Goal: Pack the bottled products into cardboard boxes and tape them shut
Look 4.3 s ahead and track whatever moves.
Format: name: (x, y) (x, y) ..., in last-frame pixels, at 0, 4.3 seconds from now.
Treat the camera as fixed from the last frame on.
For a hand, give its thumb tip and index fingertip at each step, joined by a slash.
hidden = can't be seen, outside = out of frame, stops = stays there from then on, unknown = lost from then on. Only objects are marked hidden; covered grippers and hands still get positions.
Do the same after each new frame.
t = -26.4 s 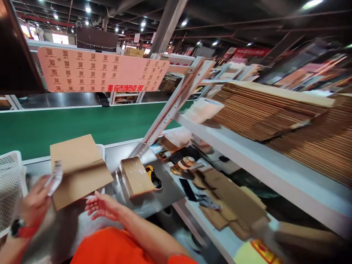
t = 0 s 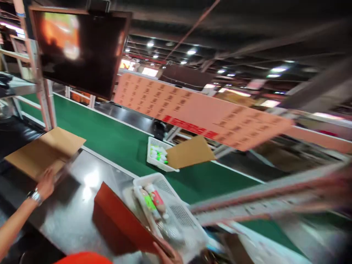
left hand: (55, 185)/(57, 172) (118, 214)/(119, 208)

